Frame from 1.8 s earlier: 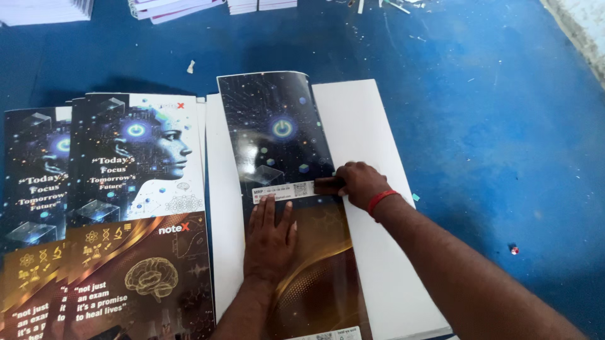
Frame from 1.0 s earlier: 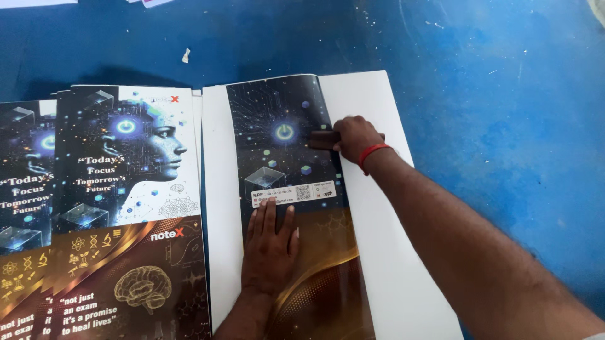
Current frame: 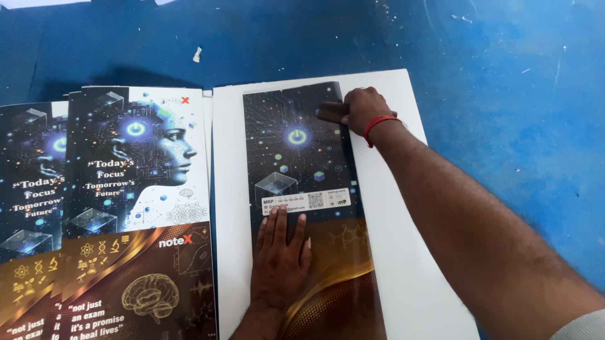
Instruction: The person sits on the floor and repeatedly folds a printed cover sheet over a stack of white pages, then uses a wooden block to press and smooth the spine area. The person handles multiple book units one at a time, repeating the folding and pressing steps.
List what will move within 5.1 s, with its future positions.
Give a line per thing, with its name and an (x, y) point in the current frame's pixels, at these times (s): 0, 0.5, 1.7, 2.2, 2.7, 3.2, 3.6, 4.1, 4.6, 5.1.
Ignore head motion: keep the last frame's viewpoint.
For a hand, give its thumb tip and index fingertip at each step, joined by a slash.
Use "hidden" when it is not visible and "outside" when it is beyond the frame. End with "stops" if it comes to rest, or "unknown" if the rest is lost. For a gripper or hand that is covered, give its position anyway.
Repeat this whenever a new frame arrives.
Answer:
dark wooden block: (342, 112) (341, 96) (399, 132) (455, 200) (480, 239) stops
printed cover sheet with white pages: (305, 215) (305, 216) (304, 210) (309, 204) (320, 198) (270, 199) (165, 212) (165, 219) stops
left hand: (307, 242)/(300, 215) (307, 240)/(300, 213) (307, 238)/(301, 211) (310, 235)/(304, 210) (359, 277)/(332, 253) (272, 257)/(261, 240) (113, 284)/(88, 277) (295, 300)/(273, 269) (266, 298)/(232, 282) (265, 287)/(241, 280)
right hand: (344, 120)/(347, 112) (340, 105)/(346, 95) (389, 140)/(417, 139) (447, 209)/(468, 200) (366, 271)/(385, 250) outside outside/(400, 332) (433, 309)/(456, 276) (437, 291)/(466, 271) (440, 276)/(461, 272)

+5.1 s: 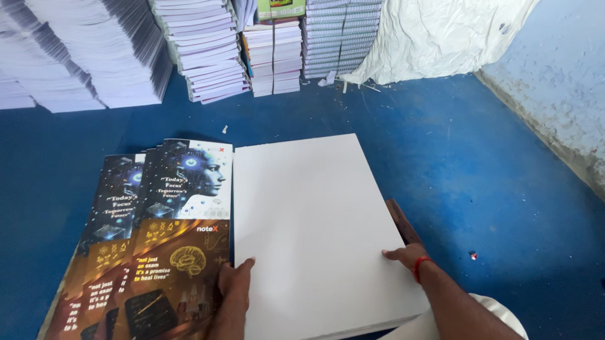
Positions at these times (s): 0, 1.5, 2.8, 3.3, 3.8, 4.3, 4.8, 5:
left hand: (254, 258)/(235, 262) (267, 272)/(232, 265) stops

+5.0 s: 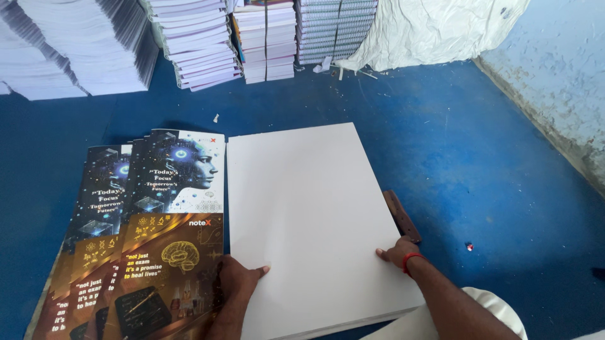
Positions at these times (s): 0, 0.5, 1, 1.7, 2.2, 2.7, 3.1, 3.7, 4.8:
left hand: (267, 268)/(229, 262) (270, 259)/(230, 227) (291, 261)/(263, 225) (291, 262)/(264, 224) (265, 249)/(226, 237) (257, 237)/(228, 226) (250, 230)/(229, 218) (247, 228)/(223, 214) (244, 227)/(221, 212)
right hand: (376, 251)/(409, 244) (374, 247)/(399, 217) (372, 243)/(379, 218) (375, 240)/(379, 214) (373, 238)/(402, 218) (374, 232)/(389, 215) (371, 217)/(387, 198) (372, 215)/(386, 190) (370, 214)/(383, 190)

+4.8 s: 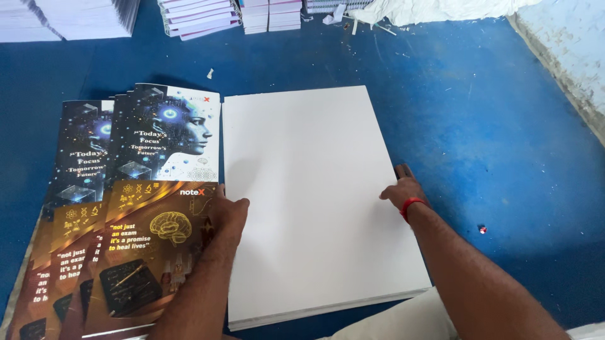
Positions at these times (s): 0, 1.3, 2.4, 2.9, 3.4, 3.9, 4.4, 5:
printed cover sheet with white pages: (309, 192) (310, 192) (309, 184) (312, 183) (312, 183) (293, 169) (290, 175) (288, 174)
left hand: (244, 203)/(219, 185) (230, 189)/(225, 193) (255, 191)/(246, 197) (244, 185)/(229, 184) (257, 186)/(246, 179) (264, 195)/(255, 187) (256, 189)/(257, 189) (264, 189)/(257, 192)
right hand: (383, 194)/(399, 167) (387, 191)/(402, 171) (371, 136)/(375, 123) (395, 157)/(401, 144) (374, 127)/(375, 124) (292, 174)/(305, 120) (284, 197)/(293, 152) (279, 200)/(289, 156)

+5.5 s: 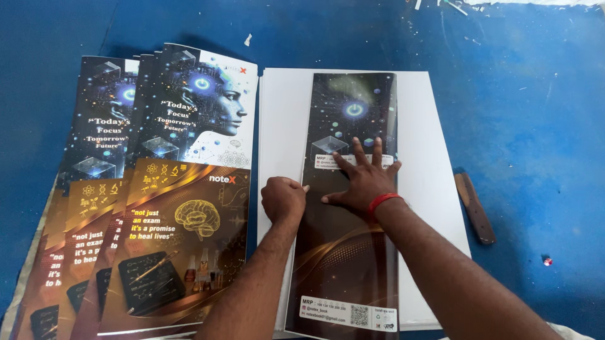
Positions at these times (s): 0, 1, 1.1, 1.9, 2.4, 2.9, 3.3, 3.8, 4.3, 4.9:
dark wooden block: (475, 208) (475, 208) (475, 208) (475, 208) (475, 208) (475, 208) (475, 208) (470, 201) (467, 195) (395, 157)
left hand: (306, 186)/(303, 193) (306, 187)/(298, 191) (308, 187)/(298, 189) (310, 187)/(297, 189) (308, 188)/(295, 189) (307, 191)/(300, 167) (334, 195)/(330, 163) (330, 195)/(333, 167) stops
right hand: (323, 206)/(336, 155) (345, 239)/(335, 167) (348, 241)/(335, 170) (346, 238)/(331, 174) (346, 238)/(330, 175) (346, 238)/(332, 176) (347, 203)/(331, 168) (436, 178)/(432, 165) (465, 204)/(480, 194) (397, 165)/(391, 158)

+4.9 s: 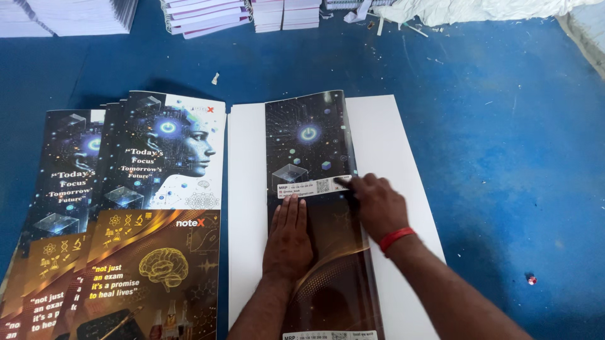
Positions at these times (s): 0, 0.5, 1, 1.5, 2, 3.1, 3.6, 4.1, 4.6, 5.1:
dark wooden block: (354, 186) (356, 199) (355, 210) (357, 232) (360, 236) (362, 232) (355, 203) (352, 188) (351, 179) (349, 169)
left hand: (301, 228)/(300, 200) (301, 229)/(299, 201) (300, 230)/(298, 202) (302, 229)/(298, 203) (302, 230)/(300, 204) (299, 242)/(298, 212) stops
right hand: (360, 193)/(354, 185) (346, 211)/(336, 197) (347, 220)/(338, 208) (346, 239)/(337, 228) (341, 241)/(338, 233) (366, 239)/(365, 230) (360, 209)/(361, 201) (355, 196)/(355, 187) (356, 186)/(355, 179) (353, 177)/(353, 170)

